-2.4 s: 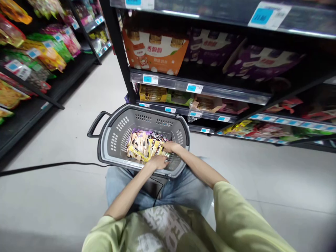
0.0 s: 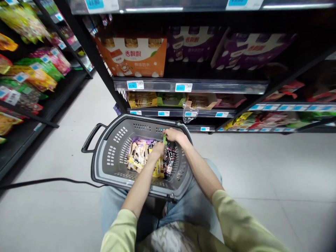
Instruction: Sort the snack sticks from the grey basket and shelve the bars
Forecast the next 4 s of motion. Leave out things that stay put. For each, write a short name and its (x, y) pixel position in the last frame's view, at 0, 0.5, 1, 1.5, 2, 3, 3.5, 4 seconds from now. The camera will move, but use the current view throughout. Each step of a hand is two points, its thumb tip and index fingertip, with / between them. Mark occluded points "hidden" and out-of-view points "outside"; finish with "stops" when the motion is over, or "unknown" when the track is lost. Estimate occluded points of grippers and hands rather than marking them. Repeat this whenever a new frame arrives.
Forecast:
green snack stick packet: (165, 139) (164, 138) (162, 135) (158, 120) (170, 116) (164, 113) (162, 115) (161, 115)
left hand: (163, 153)/(165, 151) (166, 152)/(167, 140) (164, 143)/(166, 142) (158, 126)/(151, 123) (168, 132)/(165, 128) (164, 128)/(160, 123) (161, 126)/(159, 124) (158, 125)/(157, 124)
right hand: (168, 138)/(163, 136) (166, 137)/(162, 134) (168, 139)/(164, 133) (159, 126)/(157, 124) (171, 106)/(164, 109) (158, 114)/(158, 115) (155, 119)/(154, 120) (155, 118)/(152, 121)

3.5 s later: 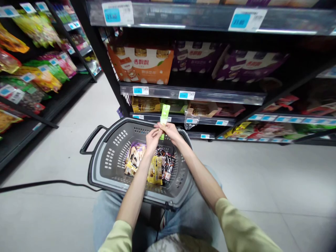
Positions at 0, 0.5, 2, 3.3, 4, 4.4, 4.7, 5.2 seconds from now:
green snack stick packet: (164, 120) (163, 120) (164, 119) (155, 127) (176, 113) hidden hidden hidden
left hand: (163, 130)/(161, 129) (161, 129)/(160, 128) (157, 128)/(153, 125) (149, 127)/(145, 126) (165, 141)/(167, 139) (167, 149)/(168, 147) (168, 158)/(170, 154) (151, 143)/(151, 136)
right hand: (158, 123)/(157, 125) (159, 123)/(155, 126) (158, 124)/(160, 118) (162, 124)/(161, 122) (176, 114)/(176, 112) (177, 107)/(178, 104) (170, 110)/(171, 108) (161, 144)/(165, 143)

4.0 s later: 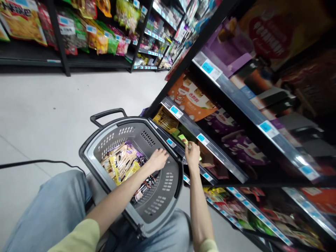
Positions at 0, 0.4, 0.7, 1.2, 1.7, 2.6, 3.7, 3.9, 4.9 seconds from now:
yellow snack stick packets: hidden hidden hidden hidden hidden (167, 146) (176, 149) stops
left hand: (166, 160)/(167, 159) (161, 169)/(161, 167) (156, 177)/(159, 174) (153, 153)/(156, 148) (154, 146)/(156, 143) (163, 150)/(166, 146) (166, 159)/(165, 152) stops
right hand: (188, 146)/(188, 144) (187, 140)/(189, 138) (181, 138)/(182, 137) (158, 160)/(160, 161) unknown

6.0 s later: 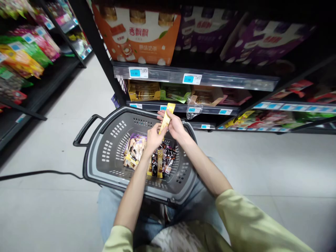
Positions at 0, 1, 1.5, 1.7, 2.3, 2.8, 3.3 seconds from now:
left hand: (167, 127)/(166, 127) (168, 126)/(165, 127) (169, 129)/(168, 127) (170, 132)/(169, 130) (167, 124)/(166, 128) (171, 131)/(167, 132) (159, 130)/(158, 127)
right hand: (167, 108)/(162, 111) (168, 108)/(168, 110) (169, 108)/(169, 110) (169, 108)/(170, 110) (161, 113)/(163, 114) (173, 102)/(171, 107) (158, 116)/(160, 114)

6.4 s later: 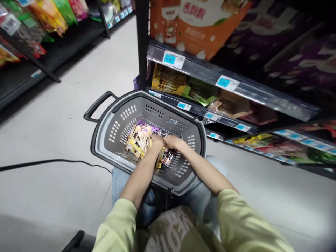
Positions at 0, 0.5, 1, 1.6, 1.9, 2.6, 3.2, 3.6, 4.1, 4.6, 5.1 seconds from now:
yellow snack stick packets: (160, 157) (163, 152) (164, 146) (163, 112) (164, 112) (169, 109) (175, 110) (175, 107) (172, 103) (173, 103) (175, 109)
right hand: (167, 144)/(165, 143) (169, 143)/(166, 139) (168, 137)/(162, 128) (161, 119)/(160, 118) (162, 113)/(160, 112) (174, 100)/(167, 106) (180, 100)/(173, 104) (177, 101)/(172, 105) (166, 107)/(162, 108) (162, 109)/(160, 108) (176, 105)/(165, 102)

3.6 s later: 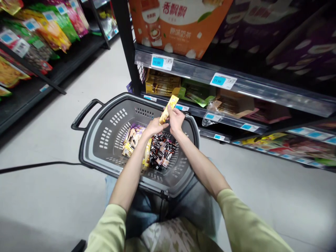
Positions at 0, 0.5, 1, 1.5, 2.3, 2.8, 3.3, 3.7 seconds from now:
yellow snack stick packets: (169, 111) (164, 107) (166, 107) (168, 113) (164, 116) (166, 118) (169, 116) (167, 114)
left hand: (168, 125)/(167, 124) (162, 123)/(162, 126) (163, 123)/(163, 119) (167, 128)/(164, 126) (159, 124)/(160, 122) (159, 125)/(159, 123) (155, 124)/(156, 123) (154, 122)/(155, 121)
right hand: (170, 105)/(166, 109) (158, 112)/(156, 113) (155, 114)/(154, 113) (167, 109)/(158, 107) (158, 117)/(154, 117) (166, 113)/(158, 115) (174, 107)/(167, 106) (162, 110)/(161, 115)

